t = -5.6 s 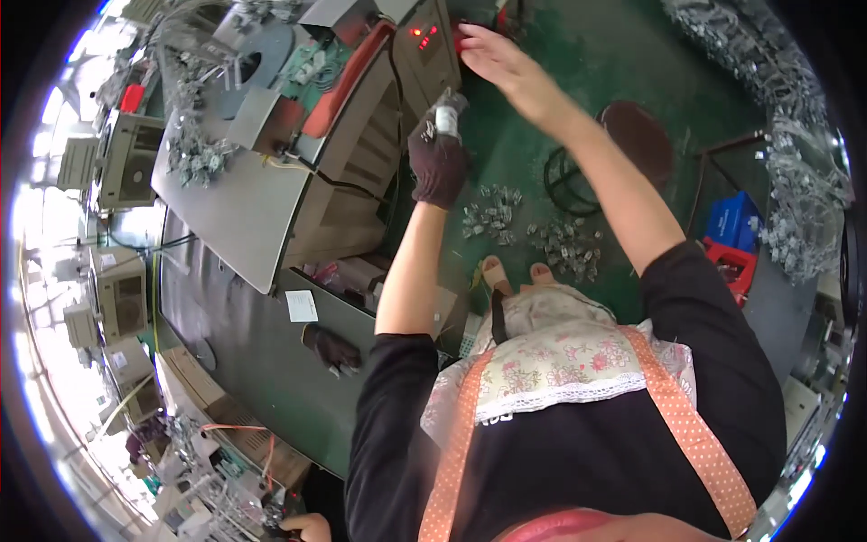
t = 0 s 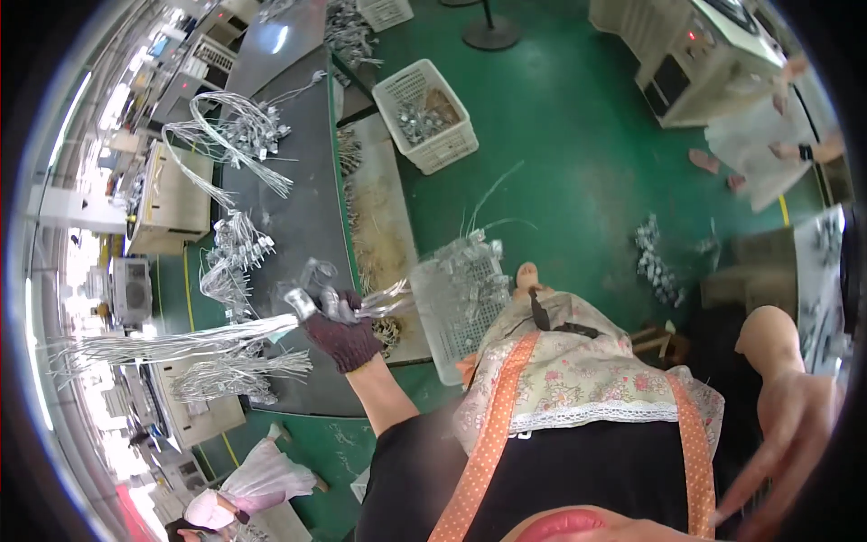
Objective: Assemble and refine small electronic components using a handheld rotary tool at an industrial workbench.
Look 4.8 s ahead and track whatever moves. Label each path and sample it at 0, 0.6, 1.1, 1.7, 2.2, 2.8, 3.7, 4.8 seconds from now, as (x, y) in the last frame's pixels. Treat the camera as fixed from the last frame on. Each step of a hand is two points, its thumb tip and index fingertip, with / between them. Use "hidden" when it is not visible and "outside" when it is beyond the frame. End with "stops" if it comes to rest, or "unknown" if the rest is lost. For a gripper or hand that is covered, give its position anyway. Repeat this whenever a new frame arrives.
bundle of silver wires with clear plugs: (318, 314) (321, 169) (327, 15) outside outside outside outside outside
left hand: (285, 292)/(301, 284) (282, 148)/(298, 153) (299, 7)/(305, 10) outside outside outside outside outside

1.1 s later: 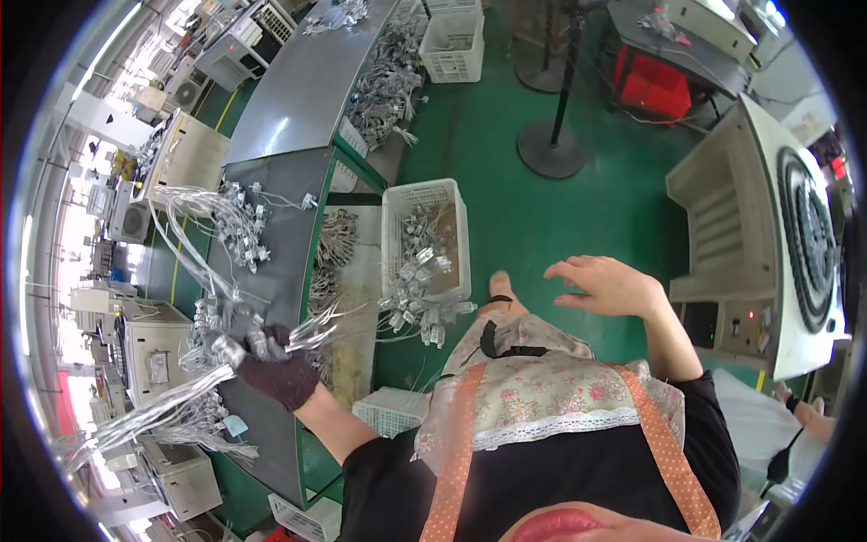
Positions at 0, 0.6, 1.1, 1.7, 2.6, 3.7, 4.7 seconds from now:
bundle of silver wires with clear plugs: (251, 359) (307, 100) (333, 2) outside outside (455, 25) outside
white tie strip: hidden hidden hidden hidden hidden outside (370, 14)
left hand: (215, 339)/(227, 328) (278, 91)/(297, 81) outside outside outside outside outside
right hand: (563, 302)/(554, 275) (438, 82)/(442, 84) (458, 49)/(460, 53) (479, 27)/(482, 28) outside outside (357, 12)/(358, 12)

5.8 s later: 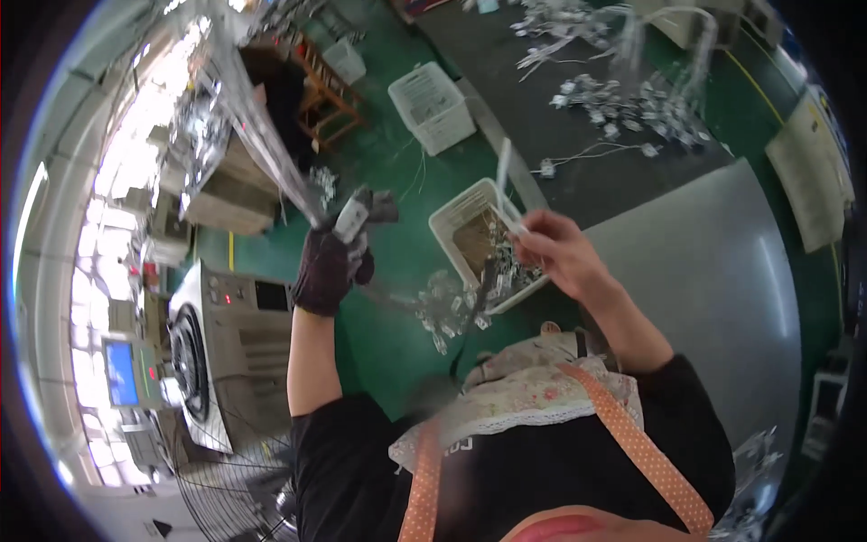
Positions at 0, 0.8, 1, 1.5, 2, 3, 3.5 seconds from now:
bundle of silver wires with clear plugs: (332, 237) (251, 161) (241, 151) (239, 106) (317, 44) (351, 15) (321, 1)
white tie strip: (505, 190) (260, 148) (255, 140) (267, 95) (316, 17) (349, 3) outside
left hand: (357, 211)/(373, 203) (261, 152)/(269, 162) (248, 143)/(258, 144) (247, 100)/(254, 103) (317, 45)/(323, 51) (349, 17)/(352, 16) (328, 3)/(328, 2)
right hand: (525, 238)/(523, 230) (273, 164)/(274, 167) (275, 133)/(273, 139) (302, 57)/(305, 58) outside outside outside

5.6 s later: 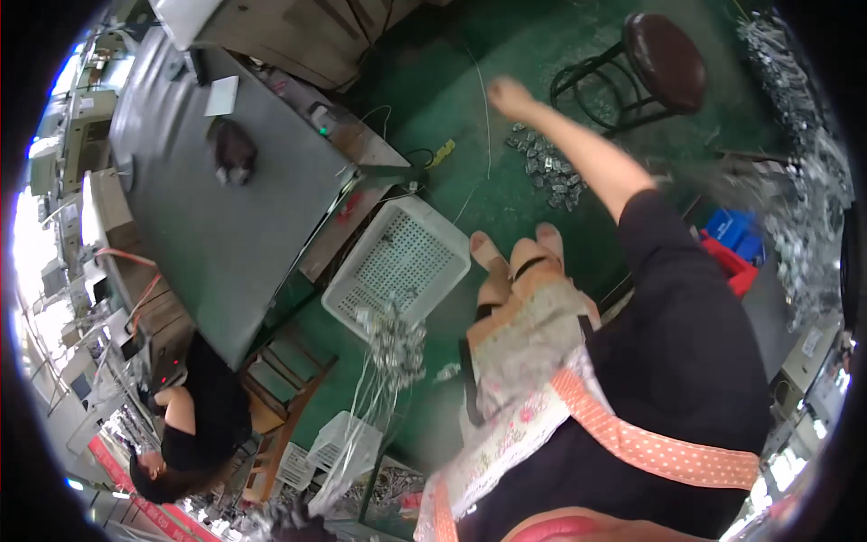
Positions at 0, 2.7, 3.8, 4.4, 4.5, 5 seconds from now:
bundle of silver wires with clear plugs: (339, 467) (93, 373) (58, 390) (40, 330) (40, 325) (43, 337)
white tie strip: hidden hidden (60, 407) (43, 350) stops
single silver wire with clear plug: (486, 122) (44, 249) hidden hidden hidden hidden
left hand: (296, 497)/(278, 489) (70, 376)/(74, 367) unknown

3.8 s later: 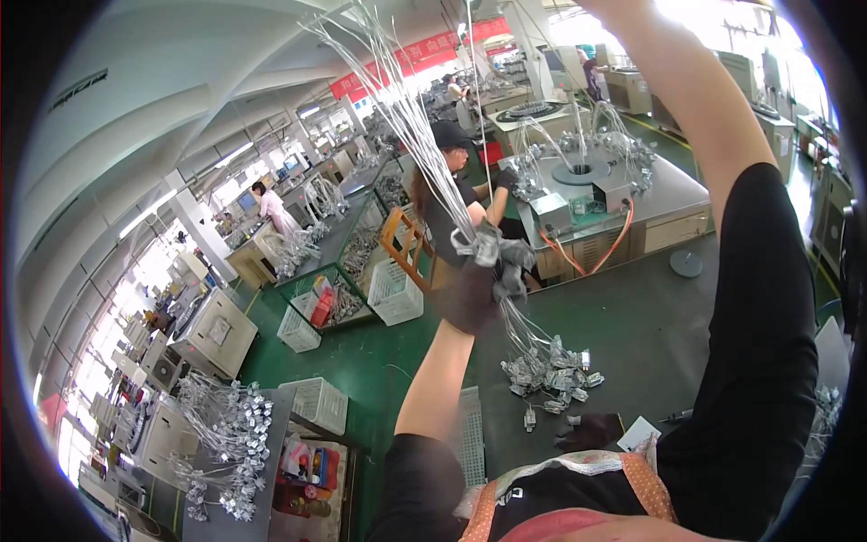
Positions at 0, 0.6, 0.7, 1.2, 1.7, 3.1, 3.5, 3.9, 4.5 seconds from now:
bundle of silver wires with clear plugs: (477, 251) (530, 258) (536, 255) (520, 265) (542, 275) (496, 233) (567, 285) (584, 257) (572, 268)
white tie strip: (463, 244) (512, 255) (516, 256) (501, 284) (509, 265) hidden (535, 253) (574, 250) (588, 262)
left hand: (491, 232)/(520, 243) (552, 249)/(564, 247) (553, 255)/(564, 251) (540, 264)/(549, 247) (559, 260)/(569, 259) (497, 133)/(492, 146) (589, 257)/(584, 229) (594, 295)/(592, 268) (574, 242)/(585, 241)
right hand: outside (534, 186)/(521, 183) (531, 201)/(517, 198) (546, 241)/(532, 239) (581, 213)/(568, 213) (629, 203)/(626, 196) (561, 233)/(555, 212) (596, 271)/(588, 258) (547, 171)/(544, 151)

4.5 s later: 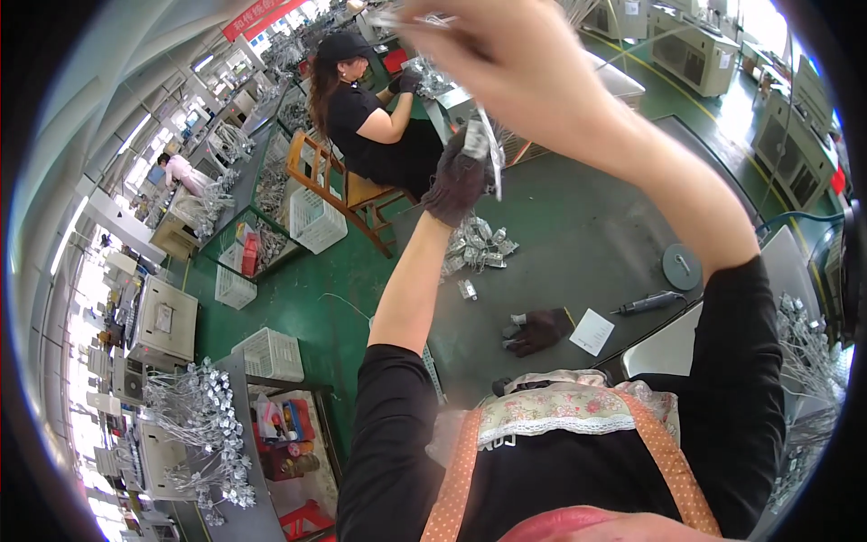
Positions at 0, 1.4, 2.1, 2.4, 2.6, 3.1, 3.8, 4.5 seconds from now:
bundle of silver wires with clear plugs: (481, 163) (529, 175) (512, 182) (520, 171) (511, 162) (541, 159) (557, 204) (557, 234)
white tie strip: (494, 152) (498, 122) (516, 143) (499, 138) (512, 118) (576, 172) (569, 190) (491, 181)
left hand: (479, 134)/(493, 132) (521, 150)/(543, 173) (503, 148)/(526, 166) (518, 156)/(527, 153) (492, 126)/(518, 149) (534, 168)/(535, 159) (562, 198)/(569, 181) (543, 220)/(543, 226)
right hand: (407, 40)/(403, 20) (574, 115)/(555, 103) (504, 124)/(518, 127) (494, 137)/(508, 134) (531, 131)/(540, 135) (563, 206)/(550, 196) (557, 190)/(555, 179) (583, 331)/(575, 327)

